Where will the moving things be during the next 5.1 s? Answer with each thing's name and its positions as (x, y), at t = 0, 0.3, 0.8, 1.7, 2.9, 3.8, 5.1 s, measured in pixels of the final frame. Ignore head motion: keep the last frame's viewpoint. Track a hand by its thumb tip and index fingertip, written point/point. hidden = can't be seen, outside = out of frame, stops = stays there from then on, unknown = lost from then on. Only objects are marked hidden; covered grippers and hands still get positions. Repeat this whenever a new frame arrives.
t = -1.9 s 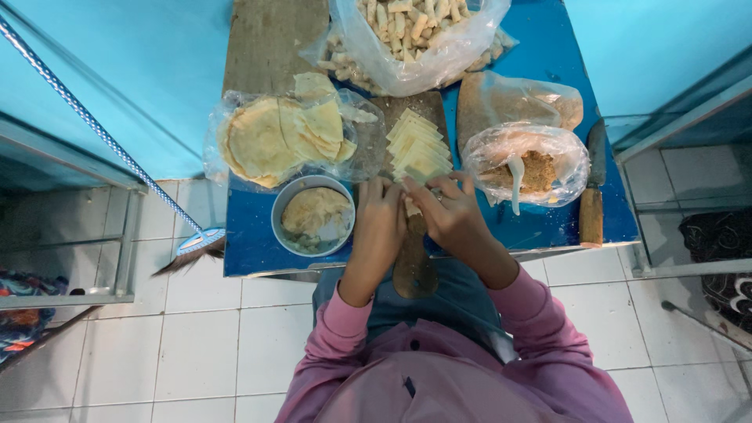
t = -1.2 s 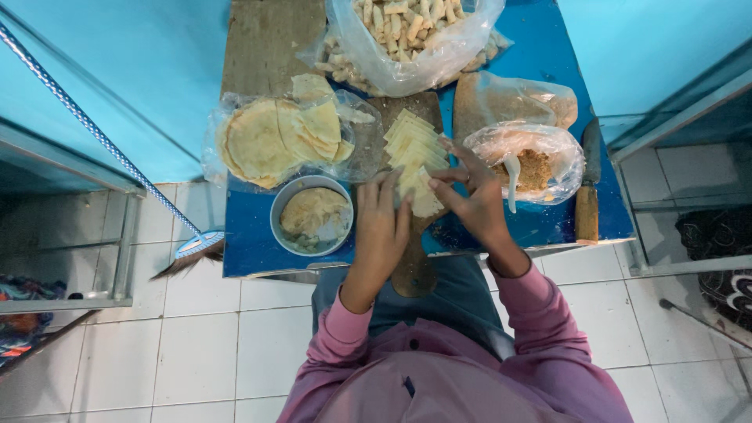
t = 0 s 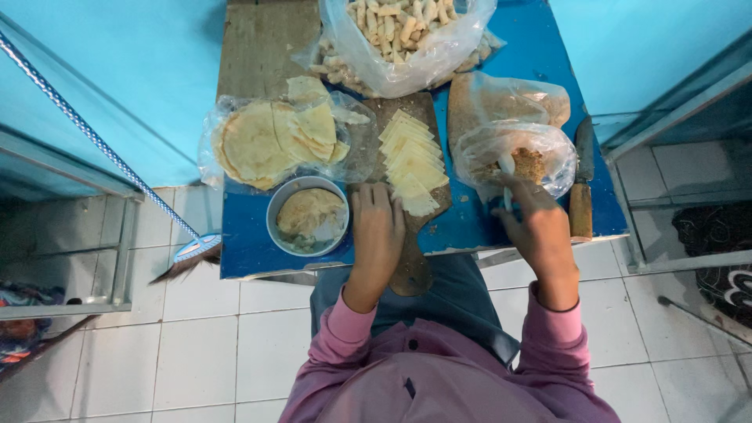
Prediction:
white plastic spoon: (506, 177) (537, 164) (531, 169) (426, 207) (505, 179) stops
triangular pastry wrapper: (417, 201) (417, 202) (412, 208) (414, 213) (411, 209) (409, 215) (405, 207)
left hand: (399, 202)/(393, 194) (396, 203)/(393, 190) (391, 214)/(389, 206) (394, 210)/(393, 203) (400, 216)/(402, 206) stops
right hand: (497, 211)/(504, 177) (544, 168)/(553, 152) (569, 163)/(585, 145) (458, 219)/(464, 209) (431, 214)/(443, 180) (415, 229)/(415, 183) (415, 208)/(405, 176)

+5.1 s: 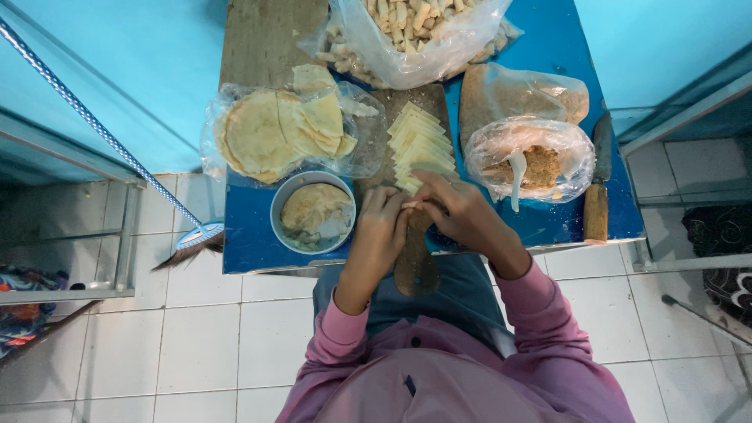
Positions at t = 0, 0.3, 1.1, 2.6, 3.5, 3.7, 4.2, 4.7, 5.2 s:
white plastic spoon: (517, 176) (517, 176) (517, 176) hidden (541, 166) (542, 164) (536, 178) (442, 201) (485, 191)
triangular pastry wrapper: (412, 204) (414, 200) (405, 188) hidden hidden hidden hidden hidden hidden
triangular pastry wrapper: hidden hidden hidden (430, 173) (419, 206) stops
left hand: (408, 210)/(408, 198) (405, 204)/(408, 196) (402, 194)/(402, 185) (416, 184)/(396, 164) (398, 206)/(392, 194) (396, 216)/(387, 195) (396, 218)/(390, 200) (396, 218)/(394, 204) (398, 213)/(396, 205)
right hand: (422, 204)/(413, 172) (421, 196)/(409, 167) (414, 192)/(403, 167) (506, 175)/(538, 127) (570, 164)/(585, 143) (574, 160)/(592, 139) (582, 175)/(597, 157) (482, 203)/(492, 182) (519, 220)/(528, 218)

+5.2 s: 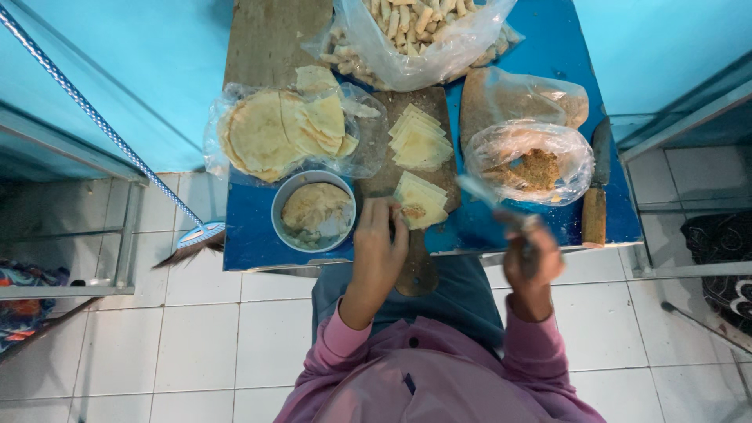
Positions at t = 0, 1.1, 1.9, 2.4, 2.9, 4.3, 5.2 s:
white plastic spoon: (484, 194) (520, 180) stops
triangular pastry wrapper: (419, 209) (420, 213) (416, 217) (415, 212) (415, 212) hidden (444, 231)
left hand: (398, 214)/(396, 206) (409, 221)/(413, 208) (412, 231)/(412, 212) (405, 210)/(408, 202) (406, 220)/(409, 209) (393, 201)/(396, 173) (428, 255)/(412, 179)
right hand: (518, 223)/(526, 221) (428, 210)/(446, 185) (421, 218)/(427, 177) (422, 209)/(418, 170) (425, 212)/(412, 181) (419, 198)/(406, 164) (451, 233)/(429, 164)

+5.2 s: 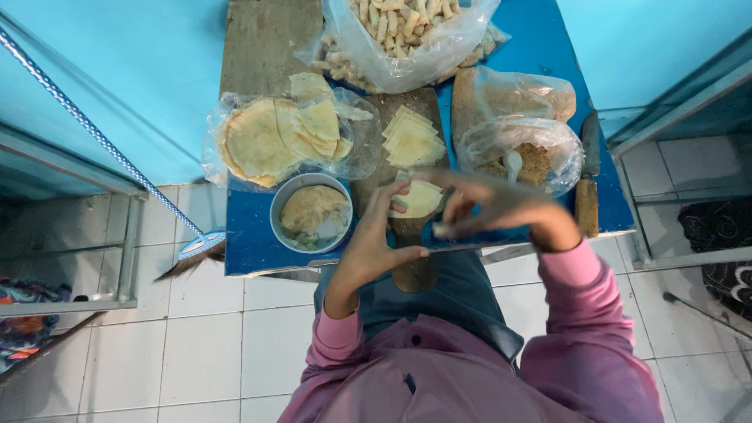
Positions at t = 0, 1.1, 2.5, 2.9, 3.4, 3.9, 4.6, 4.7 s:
white plastic spoon: (513, 170) hidden (455, 192) (439, 197) (437, 197) (472, 183) (502, 178) (502, 178)
left hand: (426, 253)/(407, 179) (399, 214)/(388, 206) (390, 212)/(382, 209) (389, 206)/(385, 203) (390, 210)/(384, 200) (391, 211)/(384, 197) (398, 204)/(392, 193) (398, 205)/(392, 195)
right hand: (448, 230)/(424, 164) (546, 162)/(560, 139) (492, 186)/(504, 164) (470, 201)/(483, 180) (471, 204)/(481, 186) (508, 210)/(548, 194) (441, 208)/(450, 183) (436, 206)/(445, 179)

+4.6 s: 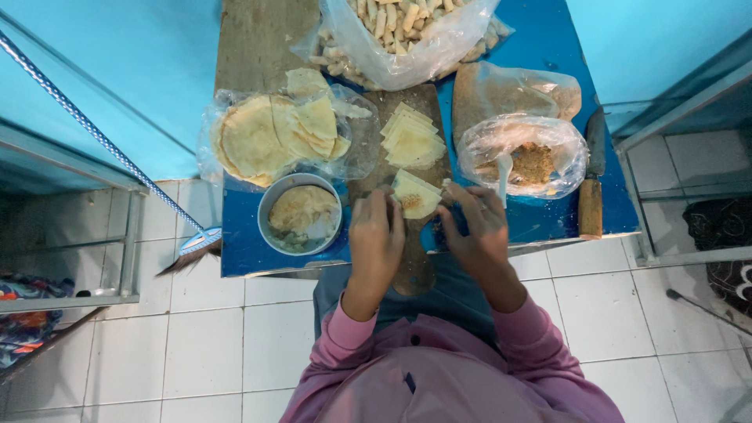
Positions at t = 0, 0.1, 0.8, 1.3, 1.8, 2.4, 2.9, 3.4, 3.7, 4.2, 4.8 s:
left hand: (397, 203)/(391, 192) (398, 204)/(391, 194) (392, 203)/(394, 193) (391, 207)/(391, 190) (408, 211)/(408, 200) (408, 213)/(411, 199) (407, 211)/(408, 195) (413, 215)/(411, 202) (411, 211)/(411, 201) (409, 215)/(408, 198) (404, 198)/(406, 193)
right hand: (442, 207)/(451, 182) (437, 205)/(445, 177) (407, 208)/(416, 174) (417, 201)/(433, 166) (439, 200)/(453, 166) (437, 197)/(456, 158) (421, 209)/(429, 176) (427, 210)/(422, 178) (425, 209)/(432, 170) (425, 197)/(426, 160) (421, 194)/(418, 168)

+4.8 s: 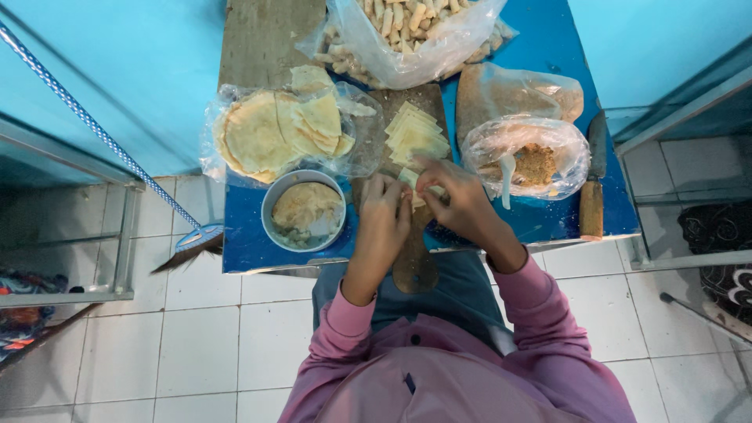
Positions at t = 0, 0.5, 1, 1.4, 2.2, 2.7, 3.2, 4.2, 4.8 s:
white plastic spoon: (506, 177) (506, 177) (506, 177) (506, 177) (506, 177) (506, 177) (506, 177) (546, 160) (540, 181)
triangular pastry wrapper: (415, 196) (415, 193) (409, 186) (405, 176) (408, 160) (434, 214) hidden hidden hidden
triangular pastry wrapper: (409, 180) (409, 180) (409, 180) (409, 180) (409, 180) (409, 180) (409, 180) (423, 198) (417, 201)
left hand: (406, 197)/(407, 192) (407, 201)/(409, 194) (402, 195)/(405, 186) (399, 191)/(398, 180) (393, 179)/(389, 160) (425, 219)/(406, 175) (402, 199)/(386, 183) (393, 197)/(381, 176) (391, 209)/(374, 171)
right hand: (423, 193)/(421, 168) (422, 190)/(406, 154) (419, 185)/(404, 153) (415, 183)/(399, 158) (420, 170)/(431, 119) (440, 211)/(425, 169) (490, 197)/(511, 140) (551, 152)/(569, 131) (571, 178)/(587, 163)

